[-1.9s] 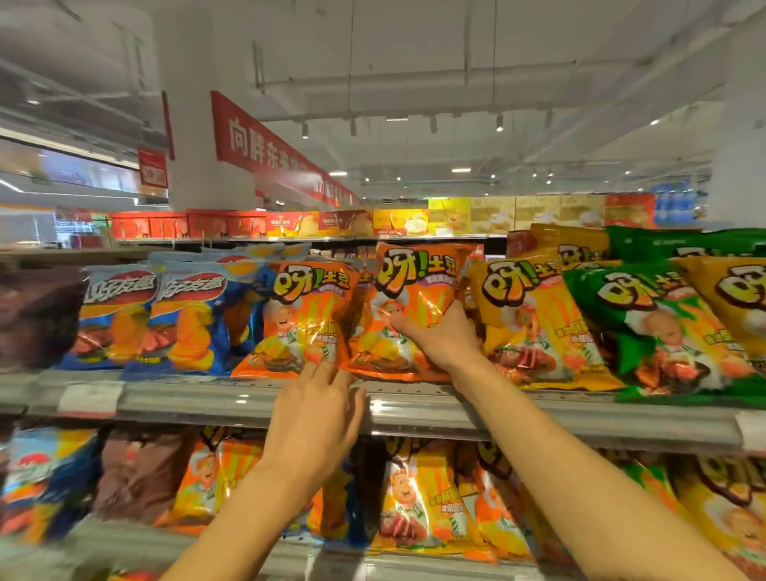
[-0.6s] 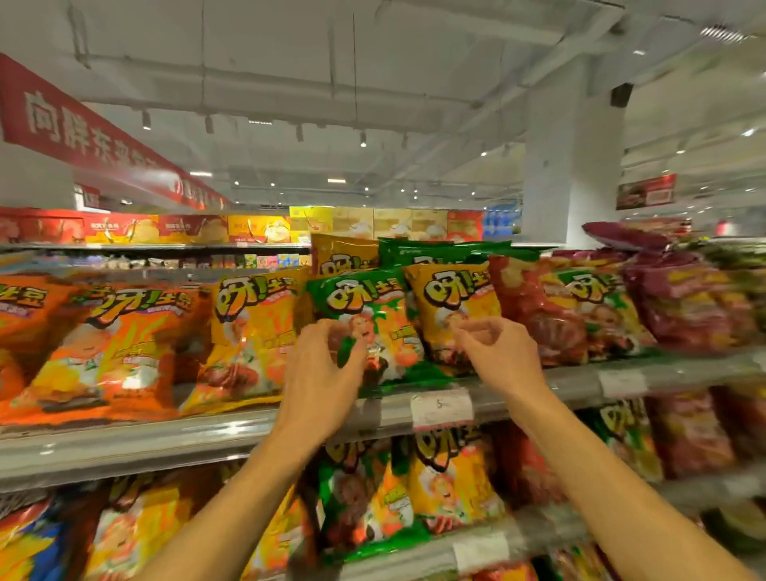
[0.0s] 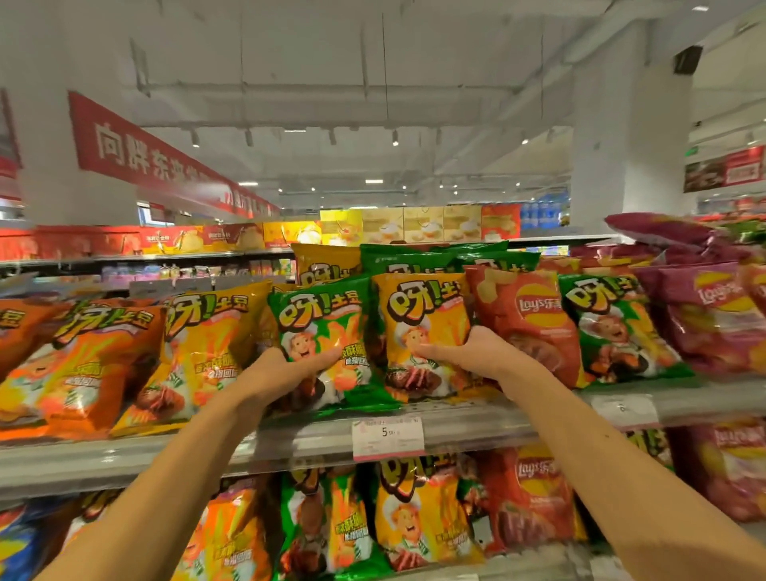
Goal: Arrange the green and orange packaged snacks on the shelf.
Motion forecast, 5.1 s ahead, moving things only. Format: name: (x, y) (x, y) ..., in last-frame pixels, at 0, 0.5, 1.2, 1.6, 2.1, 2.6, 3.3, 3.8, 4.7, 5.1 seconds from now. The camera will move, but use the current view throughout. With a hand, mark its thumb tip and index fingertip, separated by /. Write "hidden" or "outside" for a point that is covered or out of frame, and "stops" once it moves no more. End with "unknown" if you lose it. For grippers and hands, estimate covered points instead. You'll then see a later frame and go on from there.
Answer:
green potato snack bag: (328, 345) (325, 345) (401, 324) (416, 325) (370, 325) (418, 318) (448, 330) stops
yellow potato snack bag: (426, 333) (417, 321) (532, 305) (543, 327) (451, 302) (507, 311) (366, 297) (327, 338) (326, 349) (326, 349)
left hand: (346, 348)/(321, 370) (342, 353)/(316, 366) (424, 339)/(398, 329) (450, 339)/(404, 328) (390, 354)/(382, 340) (435, 352)/(400, 318) (304, 403)/(287, 401) (285, 403)/(273, 413) (525, 365)/(520, 372) (594, 329)/(510, 311)
right hand: (412, 347)/(440, 356) (403, 346)/(423, 342) (517, 316)/(533, 313) (529, 343)/(550, 335) (426, 323)/(452, 310) (487, 329)/(505, 321) (339, 322)/(366, 307) (295, 357)/(325, 359) (584, 334)/(584, 344) (651, 327)/(662, 317)

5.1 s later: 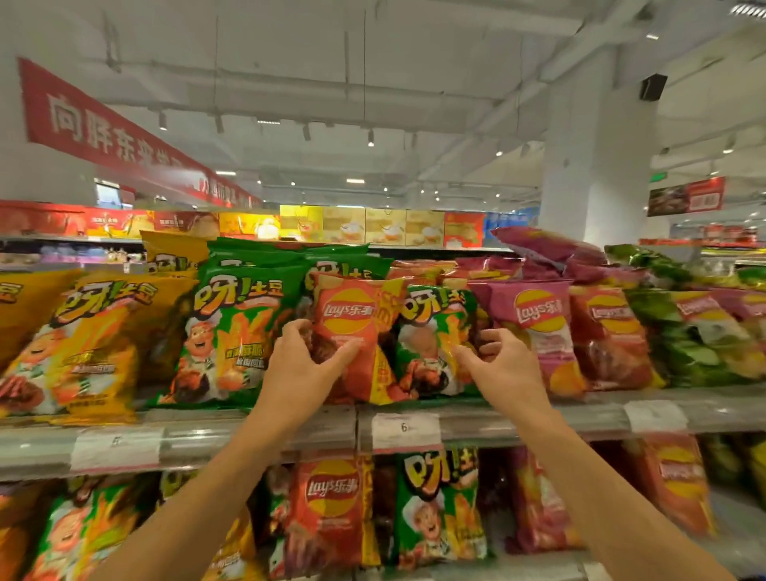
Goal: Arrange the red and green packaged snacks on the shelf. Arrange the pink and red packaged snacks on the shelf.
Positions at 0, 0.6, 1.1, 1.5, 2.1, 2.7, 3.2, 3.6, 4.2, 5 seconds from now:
red Lay's chip bag: (356, 335) (346, 337) (342, 334) (401, 327) (425, 329) (435, 335) stops
green potato snack bag: (433, 340) (433, 341) (446, 313) (543, 308) (532, 329) (361, 305) (328, 331) stops
left hand: (363, 342)/(311, 317) (363, 345)/(329, 335) (353, 344)/(322, 335) (431, 340)/(378, 325) (460, 351)/(393, 333) (320, 411)/(303, 397) (308, 414)/(293, 408) (341, 424)/(321, 416) (557, 377)/(520, 342) (588, 359)/(504, 342)
right hand: (450, 343)/(478, 334) (413, 362)/(433, 356) (430, 335)/(462, 308) (518, 329)/(546, 301) (511, 356)/(538, 322) (332, 338)/(380, 304) (295, 363)/(347, 334) (323, 360)/(365, 335) (621, 365)/(625, 368) (606, 349)/(593, 348)

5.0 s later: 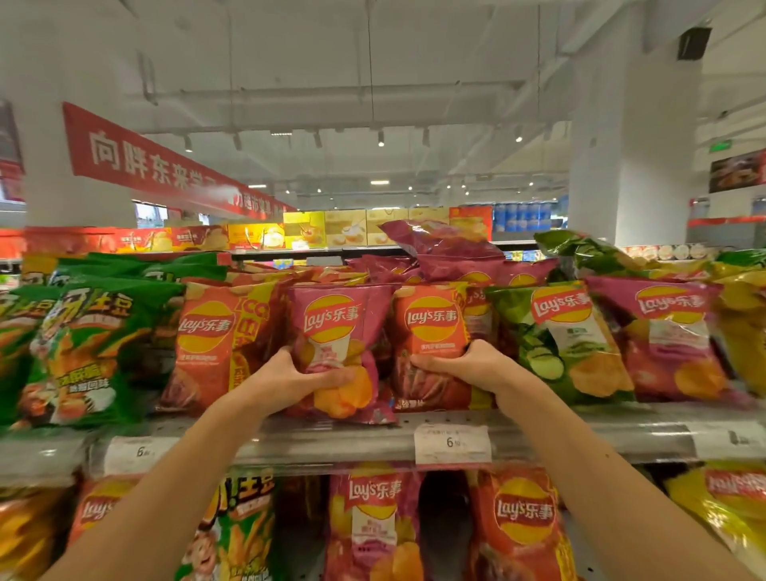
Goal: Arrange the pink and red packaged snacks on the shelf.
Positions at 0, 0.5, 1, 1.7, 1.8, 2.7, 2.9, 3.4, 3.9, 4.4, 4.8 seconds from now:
pink Lay's chip bag: (339, 350) (333, 346) (412, 334) (411, 335) (432, 341) stops
red Lay's chip bag: (433, 344) (443, 327) (554, 321) (499, 339) (474, 328) (431, 323) (408, 310) (310, 347) (304, 351) stops
left hand: (355, 374)/(320, 353) (349, 368)/(324, 355) (450, 358)/(406, 341) (416, 360)/(376, 356) (373, 373)/(351, 379) (305, 431)/(289, 424) (295, 436)/(274, 429) (274, 440)/(251, 432) (270, 440)/(254, 429) (505, 398)/(497, 392) (633, 351)/(507, 329)
right hand: (409, 361)/(427, 358) (419, 337)/(451, 330) (527, 340)/(558, 324) (474, 359)/(506, 328) (445, 347)/(486, 315) (402, 342)/(460, 318) (375, 337)/(442, 304) (271, 356)/(318, 357) (286, 363)/(332, 365) (560, 355)/(565, 353) (707, 340)/(730, 325)

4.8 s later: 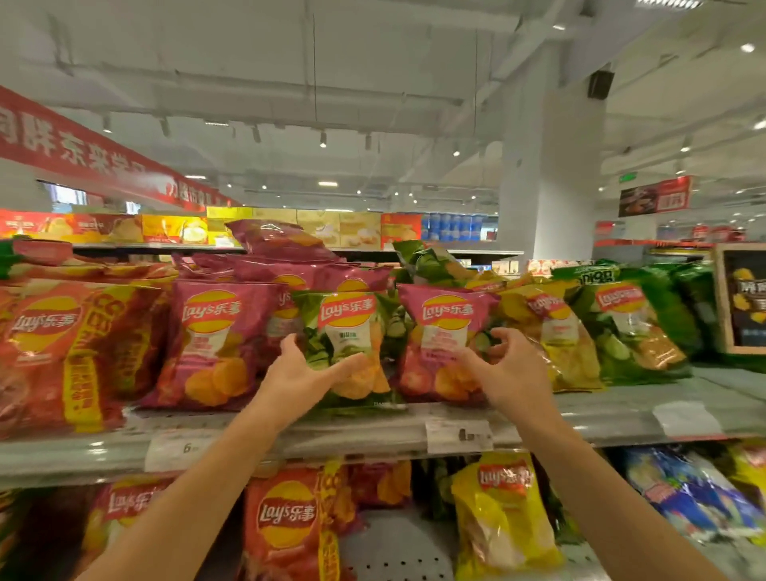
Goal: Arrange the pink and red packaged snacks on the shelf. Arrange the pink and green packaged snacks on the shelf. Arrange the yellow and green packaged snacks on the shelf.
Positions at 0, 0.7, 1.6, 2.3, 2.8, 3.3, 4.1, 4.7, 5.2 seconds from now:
green Lay's chip bag: (345, 345) (343, 342) (438, 337) (445, 339) stops
pink Lay's chip bag: (443, 341) (440, 333) (559, 336) (354, 320) (333, 341) stops
yellow Lay's chip bag: (553, 333) (553, 333) (553, 333) (553, 333) (553, 333) (553, 333) (553, 333) (516, 337) (552, 330)
green Lay's chip bag: (630, 329) (630, 329) (630, 329) (630, 329) (630, 329) (630, 329) (630, 329) (633, 329) (749, 319)
left hand: (367, 354)/(300, 332) (366, 360)/(321, 332) (470, 351)/(403, 334) (333, 414)/(294, 413) (333, 411)/(302, 407) (424, 402)/(412, 400) (593, 343)/(495, 324) (567, 352)/(502, 341) (611, 345)/(547, 334)
right hand: (452, 345)/(486, 332) (423, 351)/(445, 323) (547, 357)/(559, 335) (334, 338)/(359, 308) (313, 357)/(332, 348) (426, 360)/(438, 346) (650, 340)/(661, 324) (633, 351)/(627, 344) (730, 343)/(730, 333)

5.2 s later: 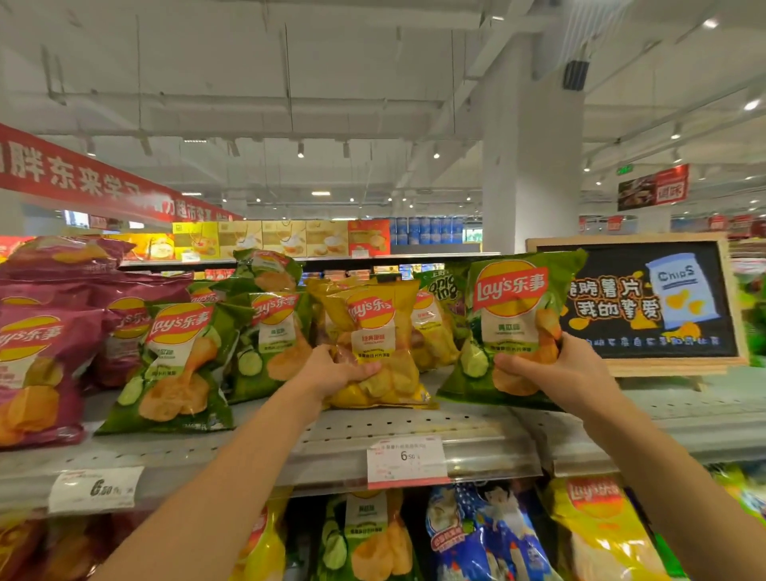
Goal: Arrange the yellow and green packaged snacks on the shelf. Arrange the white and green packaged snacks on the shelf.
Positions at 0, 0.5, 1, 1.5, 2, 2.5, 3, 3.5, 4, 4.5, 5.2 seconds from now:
yellow Lay's chip bag: (373, 344) (376, 344) (399, 338) (399, 338) (399, 338) (399, 338) hidden hidden hidden hidden hidden
green Lay's chip bag: (512, 328) (465, 338) (299, 340) (241, 358) (239, 370) hidden hidden hidden hidden hidden hidden
left hand: (383, 363)/(344, 350) (372, 352)/(345, 354) (278, 432)/(234, 439) (276, 427)/(253, 413) (325, 442)/(317, 434) outside outside outside outside outside outside
right hand: (493, 358)/(509, 345) (452, 374)/(461, 355) (292, 369)/(314, 345) (232, 391)/(262, 364) (363, 397)/(384, 381) outside outside outside outside outside outside

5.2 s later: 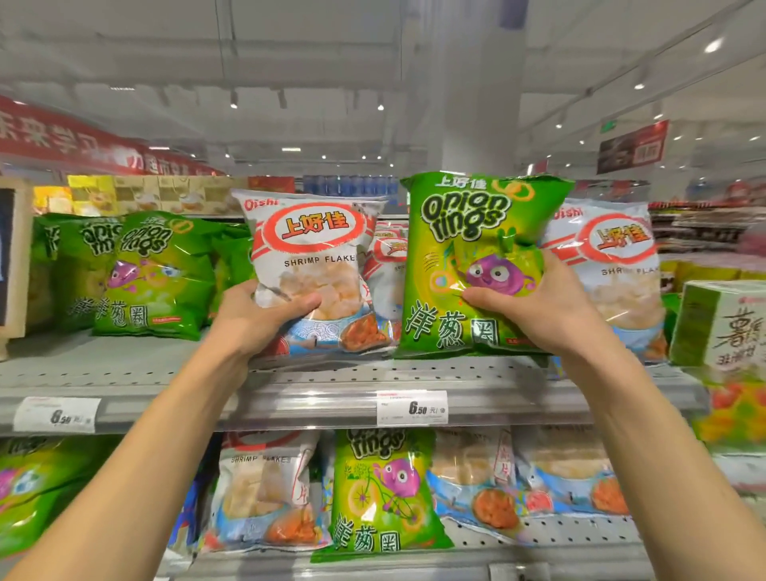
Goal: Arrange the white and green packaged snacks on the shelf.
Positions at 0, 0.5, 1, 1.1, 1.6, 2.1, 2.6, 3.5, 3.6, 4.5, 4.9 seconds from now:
white shrimp flakes bag: (314, 276) (430, 290) (403, 292) (437, 296) stops
green onion rings bag: (476, 266) (592, 302) (512, 302) (464, 293) (289, 289) (289, 298) stops
white shrimp flakes bag: (266, 491) (266, 491) (266, 491) (266, 491) (266, 491) (266, 491) (266, 491) (266, 491) (268, 482) (289, 478) (366, 475)
green onion rings bag: (383, 491) (383, 491) (383, 491) (383, 491) (383, 491) (383, 491) (383, 491) (383, 491) (378, 484) (430, 484) (537, 519)
left hand: (322, 298)/(301, 288) (432, 314)/(409, 311) (381, 286)/(360, 340) (335, 299)/(316, 354) (216, 389)/(185, 385) (214, 389)/(196, 385) (254, 476)/(243, 459) (247, 540)/(218, 516) (258, 511)/(219, 486) (292, 502)/(267, 476) (375, 498)/(334, 479)
right hand: (460, 298)/(494, 259) (573, 341)/(615, 298) (494, 346)/(528, 304) (447, 338)/(488, 295) (271, 313)/(332, 282) (274, 327)/(326, 310) (373, 390)/(386, 375) (392, 531)/(440, 494) (380, 514)/(430, 475) (413, 491)/(446, 470) (512, 555)/(544, 532)

